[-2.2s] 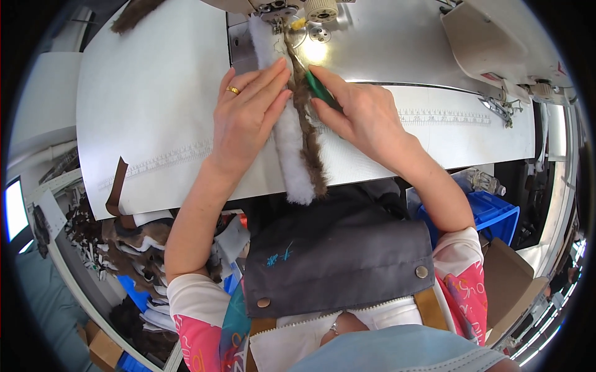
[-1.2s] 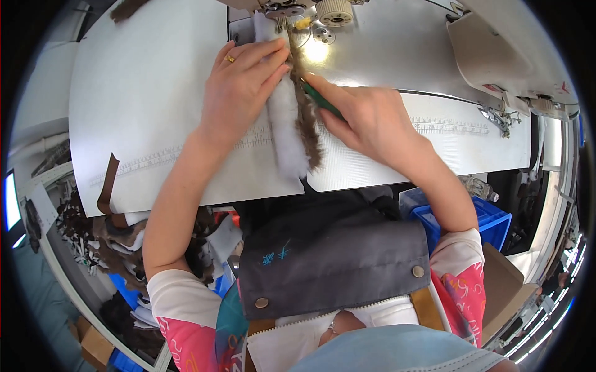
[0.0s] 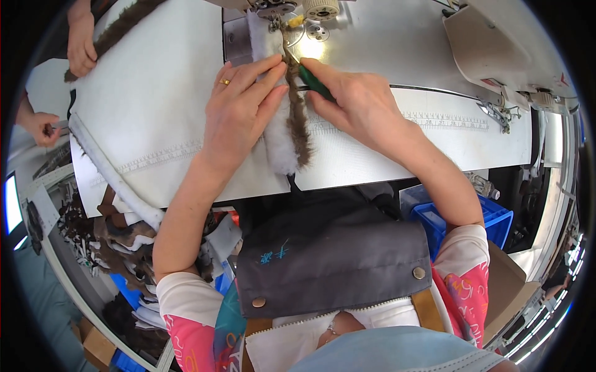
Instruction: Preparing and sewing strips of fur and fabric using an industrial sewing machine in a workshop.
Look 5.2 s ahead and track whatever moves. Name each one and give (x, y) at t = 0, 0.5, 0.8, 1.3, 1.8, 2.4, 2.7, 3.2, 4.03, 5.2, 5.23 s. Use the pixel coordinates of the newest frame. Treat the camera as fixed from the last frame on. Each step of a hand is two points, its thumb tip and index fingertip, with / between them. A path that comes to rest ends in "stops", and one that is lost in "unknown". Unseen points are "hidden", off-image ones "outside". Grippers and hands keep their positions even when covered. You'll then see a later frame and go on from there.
white and brown fur strip with black ribbon: (284, 91) (281, 74) (280, 59) (276, 52) (275, 37) (267, 31) (254, 27) (280, 37) (264, 32) (207, 109) (205, 107)
green-handled awl: (311, 80) (313, 87) (321, 82) (318, 79) (352, 68) (356, 63) (381, 62) (423, 50) (422, 45) (429, 56) (429, 56)
metal thread snips on a chain: (494, 114) (494, 114) (494, 114) (494, 114) (494, 114) (494, 114) (494, 114) (494, 114) (494, 114) (343, 101) (327, 100)
left hand: (282, 90)/(282, 67) (284, 83)/(282, 58) (284, 71)/(281, 50) (285, 85)/(286, 63) (283, 83)/(284, 60) (282, 74)/(281, 56) (280, 72)/(279, 55) outside outside (213, 111)/(191, 72) (213, 111)/(191, 73)
right hand: (316, 98)/(307, 66) (328, 102)/(308, 72) (332, 97)/(317, 63) (328, 92)/(311, 61) (361, 87)/(355, 58) (364, 80)/(359, 54) (388, 76)/(385, 49) (421, 55)/(420, 38) (420, 50)/(424, 33) (359, 123)/(363, 100) (334, 113)/(336, 90)

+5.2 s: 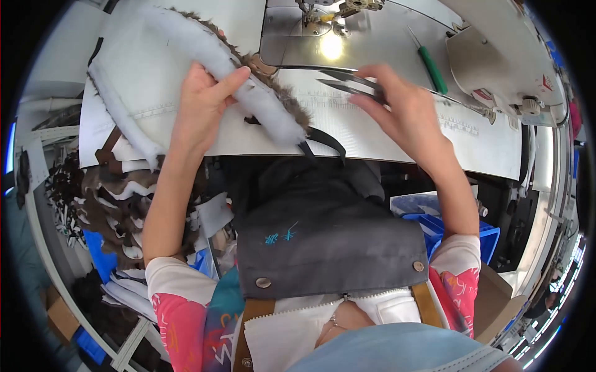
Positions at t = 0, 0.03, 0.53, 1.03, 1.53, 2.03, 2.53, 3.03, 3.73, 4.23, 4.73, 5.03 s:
white and brown fur strip with black ribbon: (235, 74) (233, 72) (229, 77) (227, 78) (211, 74) (181, 92) (123, 136) (152, 306) (142, 274) stops
white and brown fur strip with black ribbon: (119, 115) (119, 115) (119, 115) (119, 115) (119, 115) (119, 115) (119, 115) (119, 115) (119, 115) (132, 108) (138, 70) (220, 17)
metal thread snips on a chain: (356, 85) (343, 81) (313, 78) (321, 80) (371, 84) (459, 137) stops
left hand: (246, 69)/(231, 38) (246, 69)/(231, 38) (240, 77)/(230, 45) (239, 83)/(228, 49) (220, 74)/(198, 47) (137, 46)/(159, 69) (68, 158)/(74, 131) (111, 327)/(105, 316) (108, 224)/(98, 207) (197, 188)/(190, 164) unknown
right hand: (368, 101)/(373, 83) (348, 91)/(353, 72) (317, 86)/(324, 70) (318, 92)/(329, 75) (335, 120)/(339, 99) (333, 194)/(340, 205) (294, 198)/(299, 189) (218, 299)/(208, 287) (188, 168)/(165, 156) (201, 81)/(197, 102) (305, 49)/outside (292, 114)/(236, 143)

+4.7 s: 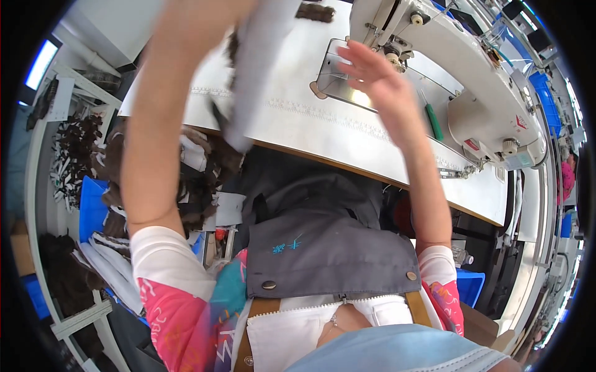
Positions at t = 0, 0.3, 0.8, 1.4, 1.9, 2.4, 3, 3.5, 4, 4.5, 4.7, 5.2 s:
white and brown fur strip with black ribbon: (261, 46) (296, 47) (224, 74) (259, 96) (274, 92) (275, 96) (306, 131) (363, 142) (356, 118) (365, 129) (364, 126) (355, 139)
metal thread snips on a chain: (451, 173) (451, 173) (451, 173) (451, 173) (451, 173) (451, 173) (451, 173) (451, 173) (447, 177) (379, 182) (340, 156) (339, 159)
left hand: outside outside (192, 42)/(206, 33) (271, 78)/(281, 92) (303, 95)/(306, 98) (320, 110)/(333, 119) (298, 210)/(303, 210) (300, 186)/(304, 189) (308, 161)/(314, 168) (318, 171)/(322, 170) (319, 170)/(324, 165) (324, 173)/(326, 162)
right hand: (371, 72)/(352, 42) (337, 122)/(290, 133) (300, 141)/(306, 140) (319, 182)/(321, 200) (317, 162)/(318, 175) (331, 177)/(330, 197) (301, 131)/(282, 138) (390, 148)/(372, 163) (445, 188)/(447, 173) (389, 192)/(385, 182) (337, 173)/(335, 149) (348, 175)/(341, 154)

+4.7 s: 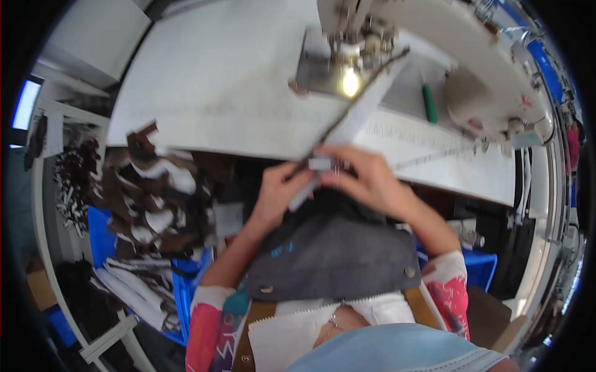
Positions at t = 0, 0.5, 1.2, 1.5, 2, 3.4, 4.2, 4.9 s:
white and brown fur strip with black ribbon: (352, 121) (344, 138) (342, 145) (341, 145) (341, 147) (338, 158) (338, 158) (332, 164)
metal thread snips on a chain: (324, 165) (325, 166) (326, 167) (329, 165) (330, 167) (331, 173) (333, 171) (342, 165)
left hand: (310, 173)/(315, 167) (314, 178)/(316, 164) (316, 181)/(318, 167) (314, 180)/(316, 169) (318, 183)/(319, 167) (318, 190)/(322, 173) (320, 188)/(324, 173) (306, 168)/(334, 191)
right hand: (327, 178)/(321, 152) (340, 176)/(329, 156) (343, 178)/(332, 166) (341, 175)/(335, 160) (342, 177)/(337, 162) (346, 182)/(341, 169) (348, 180)/(343, 168) (348, 172)/(344, 156)

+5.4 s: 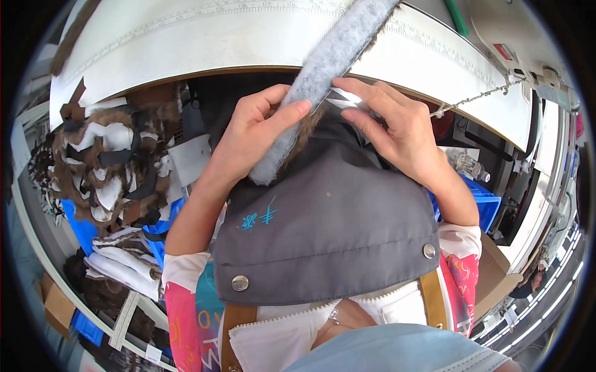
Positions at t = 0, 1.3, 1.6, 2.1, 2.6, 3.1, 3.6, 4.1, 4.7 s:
white and brown fur strip with black ribbon: (321, 70) (330, 69) (339, 69) (337, 66) (349, 55) (353, 62) (291, 46) (206, 79) (223, 50)
metal thread snips on a chain: (346, 100) (337, 104) (341, 106) (343, 112) (341, 106) (371, 130) (491, 85) (482, 77) (482, 77)
left hand: (306, 108)/(313, 103) (308, 96)/(324, 101) (310, 96)/(327, 98) (310, 100)/(317, 111) (314, 95)/(328, 100) (321, 93)/(329, 98) (252, 91)/(264, 88) (165, 150)/(174, 130) (205, 69)/(221, 70)
right hand: (351, 115)/(341, 81) (344, 114)/(331, 85) (341, 120)/(328, 84) (354, 123)/(340, 91) (342, 121)/(333, 87) (370, 147)/(355, 117) (475, 79)/(482, 77) (209, 145)/(205, 147) (227, 64)/(243, 60)

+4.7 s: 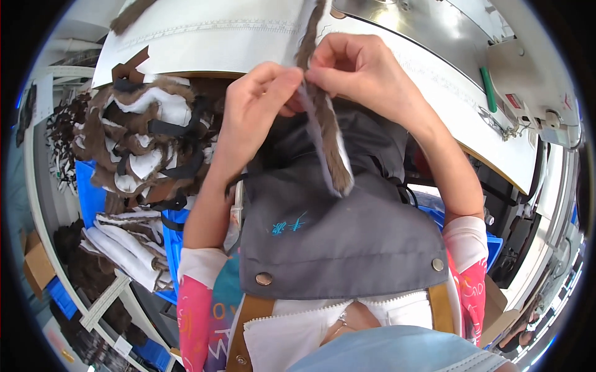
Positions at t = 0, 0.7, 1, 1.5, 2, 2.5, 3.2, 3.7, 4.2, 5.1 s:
white and brown fur strip with black ribbon: (305, 65) (333, 78) (334, 76) (305, 76) (312, 56) (278, 49) (310, 54) (329, 69) (327, 91) (352, 80)
left hand: (289, 75)/(295, 82) (331, 112)/(325, 117) (342, 115)/(324, 126) (346, 125)/(336, 132) (348, 121)/(346, 124) (240, 16)/(265, 24) (301, 26)/(329, 57) (326, 139)/(345, 118) (324, 152)/(335, 141) (336, 130)/(349, 123)
right hand: (309, 77)/(319, 78) (355, 114)/(364, 118) (368, 111)/(365, 103) (368, 120)/(364, 109) (371, 114)/(368, 104) (378, 156)/(365, 175) (382, 131)/(372, 130) (361, 125)/(359, 131) (366, 165)/(350, 160) (377, 151)/(377, 140)

